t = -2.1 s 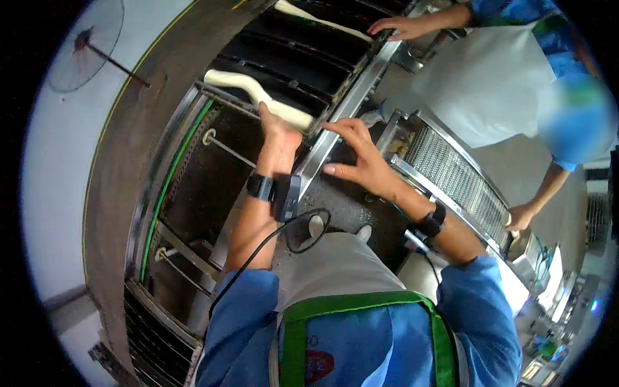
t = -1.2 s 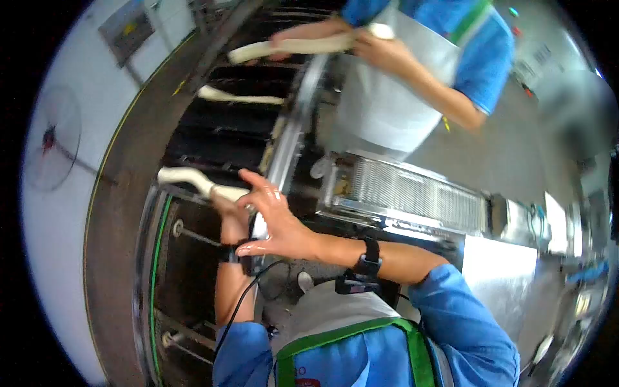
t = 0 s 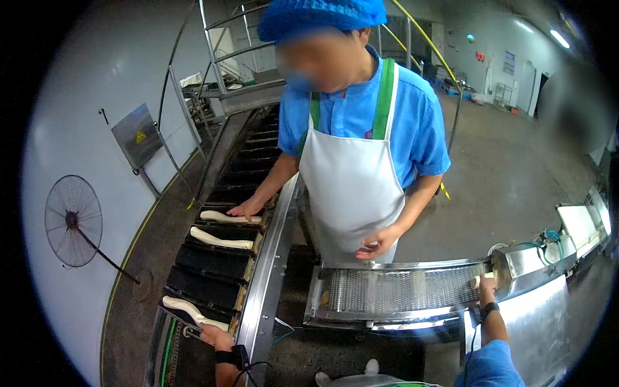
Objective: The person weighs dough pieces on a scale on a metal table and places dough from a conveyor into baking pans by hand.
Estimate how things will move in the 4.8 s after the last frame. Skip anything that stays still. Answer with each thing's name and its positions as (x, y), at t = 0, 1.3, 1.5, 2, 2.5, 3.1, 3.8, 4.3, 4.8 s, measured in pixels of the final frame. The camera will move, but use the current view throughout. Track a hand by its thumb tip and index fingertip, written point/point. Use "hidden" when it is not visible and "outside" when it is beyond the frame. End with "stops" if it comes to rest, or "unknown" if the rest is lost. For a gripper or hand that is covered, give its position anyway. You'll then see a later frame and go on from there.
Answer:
long dough log: (480, 282) (452, 286) (440, 275) (194, 263) (192, 308) stops
black five-slot baking pan: (215, 263) (215, 291) (216, 289) (214, 292) (219, 289) (201, 280) (190, 268) (188, 273) (198, 289)
left hand: (199, 322)/(209, 332) (192, 336)/(199, 344) (198, 344)/(201, 352) (201, 345)/(200, 351) (203, 345)/(203, 350) (199, 337)/(203, 342) (201, 337)/(193, 335) (192, 337)/(189, 343) (182, 343)/(189, 350)
right hand: (478, 275)/(488, 280) (481, 279)/(481, 270) (448, 272)/(448, 264) (199, 257)/(203, 251) (225, 302)/(228, 295) (404, 315)/(403, 314) (489, 305)/(484, 306) (495, 293)/(492, 293) (483, 284)/(482, 283)

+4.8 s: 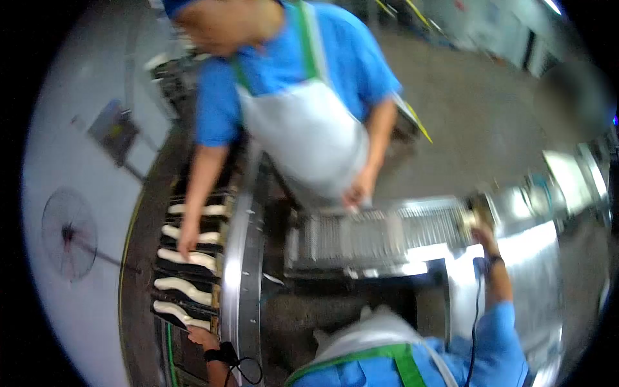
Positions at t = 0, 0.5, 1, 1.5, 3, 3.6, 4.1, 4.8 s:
long dough log: (469, 222) (457, 217) (447, 215) (425, 214) (352, 182) (218, 131) (227, 182) (227, 182)
black five-slot baking pan: (190, 263) (200, 271) (197, 280) (186, 295) (171, 336) (171, 336) (171, 336) hidden
black five-slot baking pan: hidden hidden hidden hidden (221, 141) (221, 141) (228, 141) (258, 144)
left hand: (185, 325)/(193, 329) (187, 333)/(194, 337) (185, 312)/(179, 313) (228, 250)/(219, 245) (224, 230)/(224, 225) (198, 243)/(199, 238) (229, 169)/(232, 175) (242, 187)/(242, 174)
right hand: (469, 226)/(467, 224) (458, 207)/(459, 213) (453, 215)/(455, 220) (447, 216)/(447, 204) (348, 172)/(347, 174) (209, 132)/(212, 132) (286, 156)/(288, 157) (405, 184)/(406, 188)

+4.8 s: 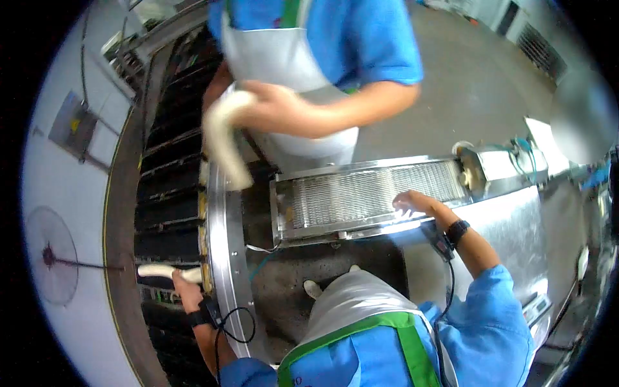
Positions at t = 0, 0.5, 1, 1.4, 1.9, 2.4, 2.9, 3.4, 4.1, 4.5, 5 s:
long dough log: (466, 178) (466, 178) (440, 179) (432, 185) (317, 222) (162, 273) (158, 273) (163, 271) stops
black five-slot baking pan: (171, 223) (169, 222) (164, 230) (166, 243) (165, 251) (157, 257) (154, 252) (156, 237) stops
left hand: (190, 286)/(179, 269) (193, 291)/(175, 277) (177, 283)/(181, 285) (180, 295)/(183, 294) (188, 296)/(188, 309) (191, 297)/(189, 309) (191, 297)/(191, 308) (182, 292)/(184, 297) (176, 290)/(184, 293) (170, 294)/(177, 305) (170, 297)/(177, 307)
right hand: (395, 205)/(394, 205) (442, 204)/(445, 204) (451, 168)/(448, 173) (450, 179)/(447, 180) (350, 205)/(333, 187) (171, 264)/(169, 255) (174, 280)/(175, 269) (236, 261)/(241, 248) (436, 206)/(431, 209) (451, 199)/(448, 199) (454, 193)/(451, 195)

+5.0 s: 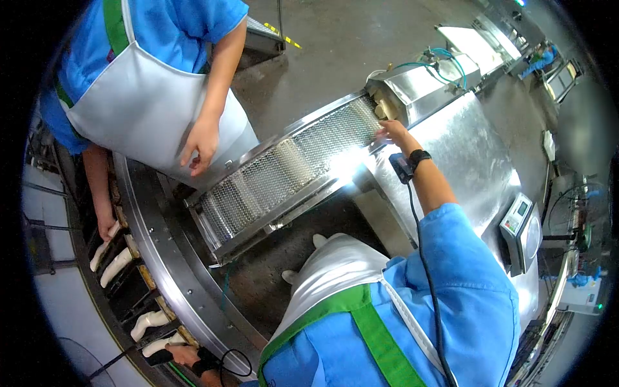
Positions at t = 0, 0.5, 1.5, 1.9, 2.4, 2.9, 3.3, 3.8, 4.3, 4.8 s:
long dough log: (382, 110) (368, 115) (301, 134) (120, 377) outside outside hidden hidden hidden hidden
long dough log: hidden hidden hidden hidden hidden (339, 114) (339, 114) (339, 114) (298, 115) (301, 123)
black five-slot baking pan: (133, 292) (142, 296) (164, 300) (162, 294) (166, 315) outside stops
left hand: (165, 343)/(178, 351) (167, 347)/(182, 355) (190, 373)/(196, 386) (200, 380)/outside (193, 380)/(183, 378) (179, 326)/(171, 317) (163, 276)/(159, 263) (108, 285)/(109, 267) (121, 282)/(126, 271) (159, 313)/(149, 307)
right hand: (378, 121)/(377, 125) (367, 117)/(364, 120) (334, 117)/(326, 119) (134, 344)/(123, 321) (171, 328)/(172, 322) (260, 204)/(260, 205) (327, 129)/(318, 132) outside/(334, 4) (347, 96)/(344, 95) (336, 118)/(326, 104)

